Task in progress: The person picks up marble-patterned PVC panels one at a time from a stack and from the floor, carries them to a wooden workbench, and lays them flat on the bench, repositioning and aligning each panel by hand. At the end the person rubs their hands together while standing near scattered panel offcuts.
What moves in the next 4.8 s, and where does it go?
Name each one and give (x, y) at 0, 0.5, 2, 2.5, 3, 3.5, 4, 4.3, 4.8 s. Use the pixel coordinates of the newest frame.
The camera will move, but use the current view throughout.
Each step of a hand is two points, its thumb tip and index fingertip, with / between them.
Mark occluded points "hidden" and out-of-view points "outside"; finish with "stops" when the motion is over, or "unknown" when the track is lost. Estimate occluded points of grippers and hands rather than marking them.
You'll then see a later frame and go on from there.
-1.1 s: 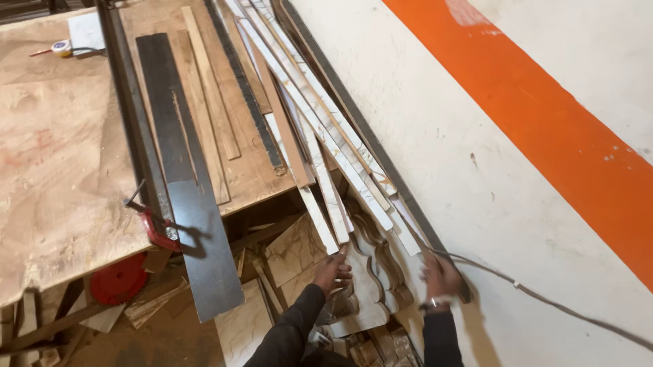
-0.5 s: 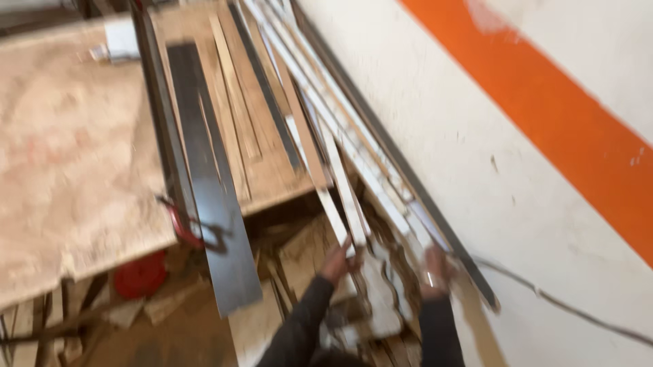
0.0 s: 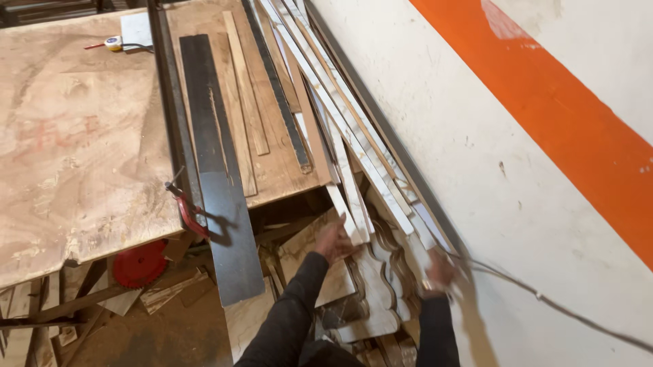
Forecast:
wide black laminate panel: (217, 168) (217, 168) (217, 168) (217, 168) (223, 164) (225, 165) (226, 163) (244, 150) (298, 118)
bunch of light wooden strips: (243, 102) (243, 102) (243, 102) (243, 102) (248, 126) (242, 117) (244, 120) (262, 110) (282, 57)
left hand: (346, 209)/(345, 221) (339, 223)/(342, 228) (280, 227)/(285, 229) (257, 241)/(212, 235) (256, 249)/(230, 246) (260, 245)/(233, 244) (263, 238)/(246, 233) (278, 227)/(265, 216) (326, 192)/(315, 178)
right hand: (439, 237)/(464, 249) (424, 251)/(427, 252) (323, 230)/(332, 216) (218, 162)/(252, 123) (250, 170)/(267, 164) (256, 197)/(277, 176) (267, 192)/(281, 181) (279, 166)/(297, 167) (328, 132)/(343, 122)

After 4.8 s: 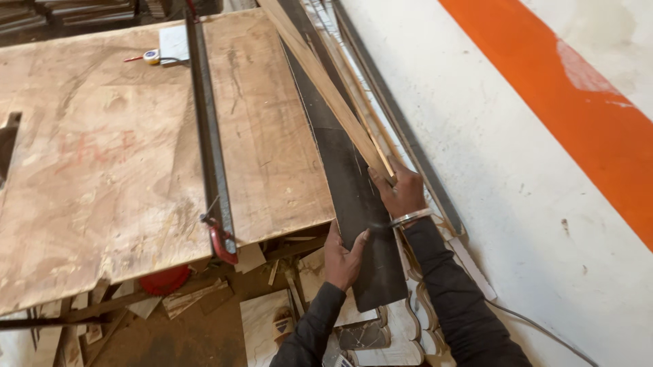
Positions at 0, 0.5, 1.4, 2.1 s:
wide black laminate panel: (342, 153) (379, 141) (378, 124) hidden
bunch of light wooden strips: (326, 87) (392, 93) (391, 105) hidden
left hand: (366, 231)/(354, 213) (388, 211)/(382, 199) (326, 249)/(329, 237) (120, 324)/(130, 285)
right hand: (371, 168)/(386, 156) (413, 183)/(437, 160) (331, 271)/(329, 252) (136, 312)/(144, 286)

